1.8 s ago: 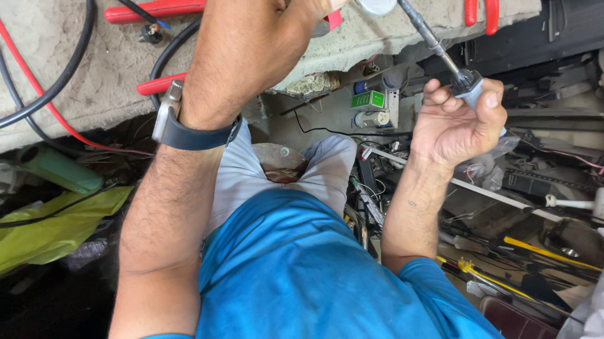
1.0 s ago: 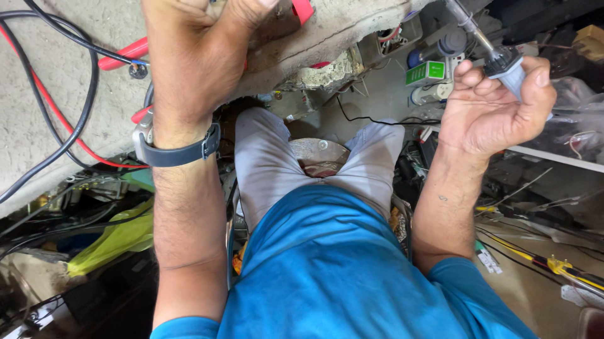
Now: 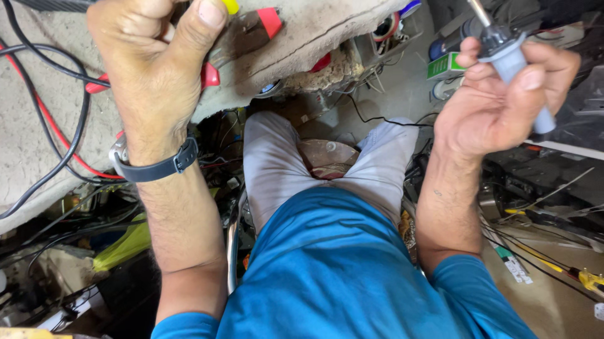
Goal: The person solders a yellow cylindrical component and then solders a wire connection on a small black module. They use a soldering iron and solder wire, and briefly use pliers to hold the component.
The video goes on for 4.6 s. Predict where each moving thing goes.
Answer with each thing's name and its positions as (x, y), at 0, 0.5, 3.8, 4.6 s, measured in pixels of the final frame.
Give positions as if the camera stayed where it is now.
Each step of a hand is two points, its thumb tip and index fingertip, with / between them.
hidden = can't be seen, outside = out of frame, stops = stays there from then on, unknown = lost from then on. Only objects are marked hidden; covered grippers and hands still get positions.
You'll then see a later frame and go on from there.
soldering iron with light blue handle: (501, 47) outside outside outside
yellow cylindrical capacitor: (229, 6) outside hidden hidden
left hand: (217, 7)/(214, 7) outside unknown
right hand: (542, 77)/(529, 57) (385, 41)/(427, 4) outside outside

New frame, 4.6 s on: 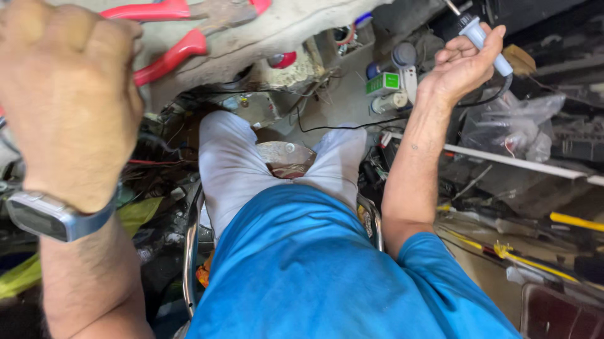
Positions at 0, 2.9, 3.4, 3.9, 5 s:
right hand: (513, 28)/(483, 15) outside outside unknown

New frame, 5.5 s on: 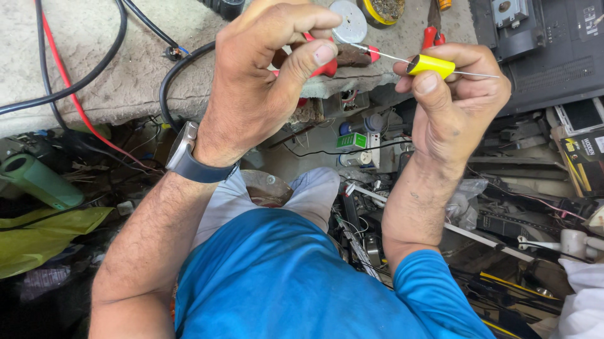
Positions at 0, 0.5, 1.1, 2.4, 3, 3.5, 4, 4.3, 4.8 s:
yellow cylindrical capacitor: (432, 67) (413, 87) (419, 88) hidden (355, 168) (357, 175) hidden hidden hidden
left hand: (330, 50)/(332, 26) (337, 71)/(335, 68) (283, 15)/(273, 63) (326, 140)/(322, 136) (314, 147)/(319, 147) (303, 152)/(303, 157) (290, 152)/(293, 152) (291, 155)/(290, 155) (280, 158)/(277, 153)
right hand: (426, 77)/(436, 55) (406, 95)/(413, 78) (413, 101)/(423, 81) (332, 153)/(327, 150) (327, 159)/(333, 153) (327, 164)/(335, 159) (323, 164)/(329, 160) (317, 165)/(322, 159) (310, 164)/(309, 163)

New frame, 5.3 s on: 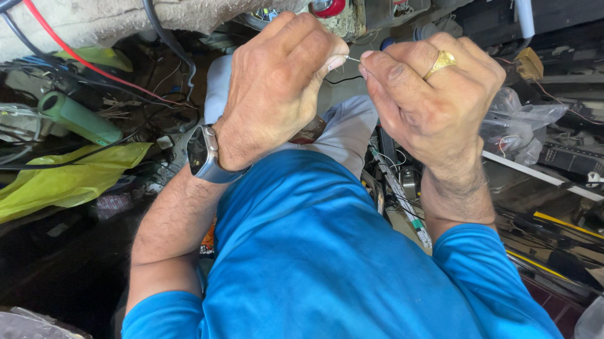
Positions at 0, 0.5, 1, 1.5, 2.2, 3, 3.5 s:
left hand: (332, 64)/(331, 56) (324, 72)/(336, 60) (317, 71)/(332, 56) (324, 61)/(331, 46) (364, 51)/(378, 36) (399, 37)/(401, 23) outside
right hand: (374, 69)/(371, 66) (380, 77)/(376, 72) (375, 77)/(372, 69) (368, 64)/(372, 57) (406, 50)/(417, 47) (423, 39)/(437, 23) outside

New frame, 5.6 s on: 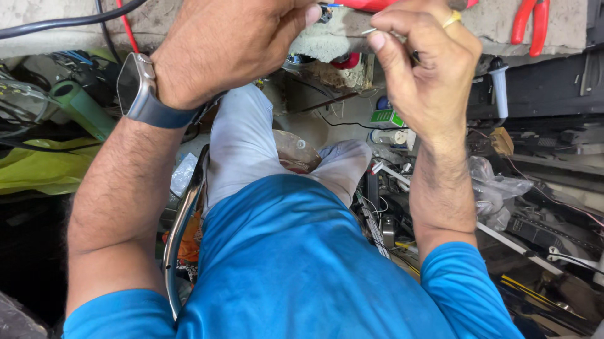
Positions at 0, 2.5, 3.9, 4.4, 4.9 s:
black cable with small black module: (324, 13) outside outside outside outside
left hand: (316, 16)/(305, 8) outside outside outside outside
right hand: (378, 32)/(383, 26) outside outside unknown

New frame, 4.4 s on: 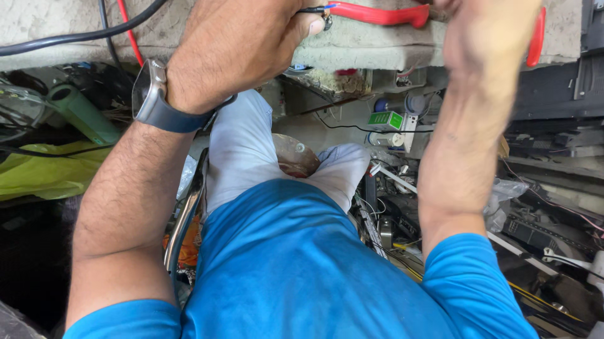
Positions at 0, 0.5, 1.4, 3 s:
soldering iron with light blue handle: hidden hidden (521, 140) (466, 39)
black cable with small black module: (326, 19) (319, 17) (304, 11) outside
left hand: (317, 25)/(303, 11) (304, 28)/(308, 5) (280, 22)/(282, 9) outside

